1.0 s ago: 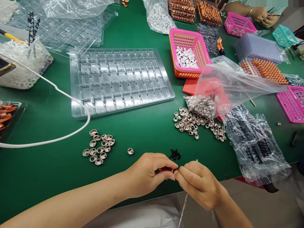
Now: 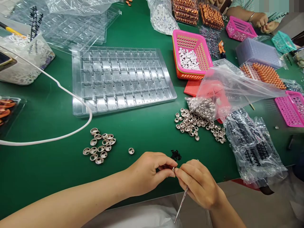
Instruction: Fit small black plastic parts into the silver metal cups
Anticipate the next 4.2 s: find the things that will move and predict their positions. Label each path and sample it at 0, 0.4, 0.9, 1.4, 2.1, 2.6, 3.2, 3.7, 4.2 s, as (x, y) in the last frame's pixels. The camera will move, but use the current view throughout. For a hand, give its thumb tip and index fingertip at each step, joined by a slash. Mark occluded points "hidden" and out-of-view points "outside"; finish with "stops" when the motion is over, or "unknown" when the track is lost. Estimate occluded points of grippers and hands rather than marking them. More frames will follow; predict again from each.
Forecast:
metal tweezers: (186, 191) (187, 191) (191, 194) (186, 193) (187, 194) (187, 193) (186, 196) (190, 196) hidden
right hand: (181, 176)/(174, 171) (182, 180)/(174, 173) (182, 177)/(177, 174) (181, 177)/(174, 172) (183, 179)/(175, 173) (181, 178)/(175, 174) (182, 182)/(174, 174) (183, 180)/(178, 174) unknown

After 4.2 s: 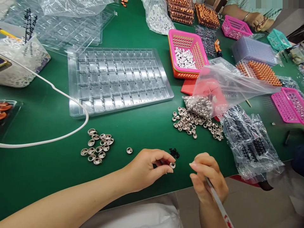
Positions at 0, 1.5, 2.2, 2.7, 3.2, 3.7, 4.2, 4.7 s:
metal tweezers: hidden (190, 197) (188, 196) (191, 194) (195, 195) (191, 197) (192, 200) (198, 201)
silver metal cup: (172, 165) (173, 173) (173, 173) (174, 170) (174, 170) (174, 172) (174, 175) (176, 171)
left hand: (172, 169)/(175, 165) (171, 174)/(178, 174) (171, 173)/(177, 173) (174, 174)/(177, 171) (174, 175)/(177, 170) (172, 174)/(178, 173) (173, 175)/(179, 176) (179, 176)/(178, 170)

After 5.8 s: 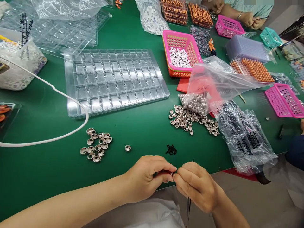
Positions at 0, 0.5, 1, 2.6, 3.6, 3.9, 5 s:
metal tweezers: (190, 197) (194, 196) (196, 197) (187, 198) (198, 146) (193, 149) (215, 173)
silver metal cup: (173, 174) (173, 168) (173, 167) (172, 171) (134, 144) stops
silver metal cup: hidden hidden hidden hidden (193, 133) (188, 138) (167, 158)
left hand: (172, 175)/(179, 174) (173, 173)/(175, 168) (174, 174)/(174, 167) (171, 180)/(175, 173) (138, 147)/(141, 139) (163, 151)/(168, 141) (167, 161)/(172, 156)
right hand: (181, 184)/(172, 178) (181, 175)/(177, 174) (182, 173)/(180, 171) (176, 179)/(169, 179) (196, 139)/(193, 134) (192, 141)/(187, 138) (202, 166)/(192, 164)

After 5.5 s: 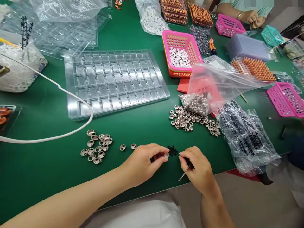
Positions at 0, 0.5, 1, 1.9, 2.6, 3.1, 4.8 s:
metal tweezers: (188, 168) (186, 167) (184, 167) (181, 164) (177, 171) (176, 173) hidden
left hand: (166, 157)/(170, 154) (165, 158)/(170, 154) (165, 158)/(170, 154) (165, 158)/(171, 153) (165, 158)/(170, 157) (166, 159)/(170, 157) (161, 152)/(169, 147)
right hand: (183, 157)/(180, 156) (182, 156)/(179, 156) (181, 156)/(177, 157) (180, 155)/(177, 158) (173, 157)/(171, 159) (171, 158)/(169, 161) unknown

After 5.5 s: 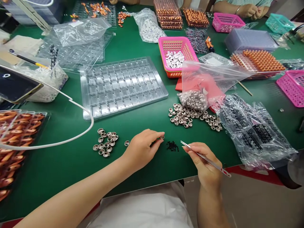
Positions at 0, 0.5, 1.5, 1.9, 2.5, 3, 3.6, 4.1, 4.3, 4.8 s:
metal tweezers: (206, 158) (200, 157) (196, 156) (196, 158) (197, 155) (194, 153) (194, 152) (195, 151) (195, 152) (198, 159)
silver metal cup: (162, 137) (165, 144) stops
small black plastic part: hidden hidden hidden hidden hidden hidden hidden hidden (175, 149) (169, 146)
left hand: (161, 140)/(166, 135) (164, 146)/(169, 142) (162, 146)/(167, 142) (162, 146)/(167, 143) (163, 146)/(167, 143) (162, 146)/(167, 143) (162, 147)/(167, 143) (162, 147)/(167, 143) (162, 147)/(167, 143) (164, 149)/(168, 144)
right hand: (191, 152)/(191, 150) (187, 154)/(187, 151) (184, 155)/(181, 152) (184, 156)/(180, 154) (185, 153)/(181, 152) (183, 152)/(180, 152) (183, 152)/(180, 152) (183, 152)/(181, 152) (183, 152)/(181, 152) (181, 154)/(179, 152)

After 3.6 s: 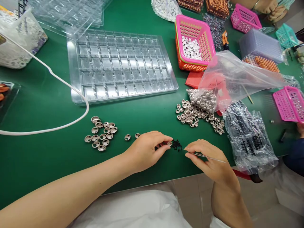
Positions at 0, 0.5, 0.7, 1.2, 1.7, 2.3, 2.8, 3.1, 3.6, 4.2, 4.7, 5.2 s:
metal tweezers: (203, 156) (203, 155) (204, 155) (211, 165) (199, 166) (198, 170) (218, 182) (192, 176) (187, 178) (184, 183) (184, 188) (196, 187)
silver metal cup: (170, 143) (170, 144) (170, 144) (171, 145) (171, 146) (170, 147) (172, 147) (174, 151) (174, 157) (175, 160) (175, 162) (177, 162)
small black plastic part: hidden hidden (181, 149) (177, 147) (171, 146) (171, 146) (172, 147) (174, 151) hidden hidden hidden (177, 162)
left hand: (168, 146)/(174, 142) (168, 146)/(174, 142) (168, 146)/(174, 142) (170, 148)/(175, 143) (170, 149)/(175, 144) (170, 149)/(174, 143) (171, 149)/(175, 144) (174, 155)/(178, 150) (175, 159)/(180, 156) (176, 162)/(181, 160) stops
right hand: (190, 154)/(188, 154) (190, 153)/(188, 154) (190, 153)/(188, 154) (190, 156)/(191, 156) (183, 157)/(182, 156) (182, 158)/(181, 157) (198, 160)/(191, 156) (186, 160)/(182, 155) (182, 163)/(175, 160) (183, 170)/(175, 164) (186, 173)/(174, 169) (184, 166)/(184, 165)

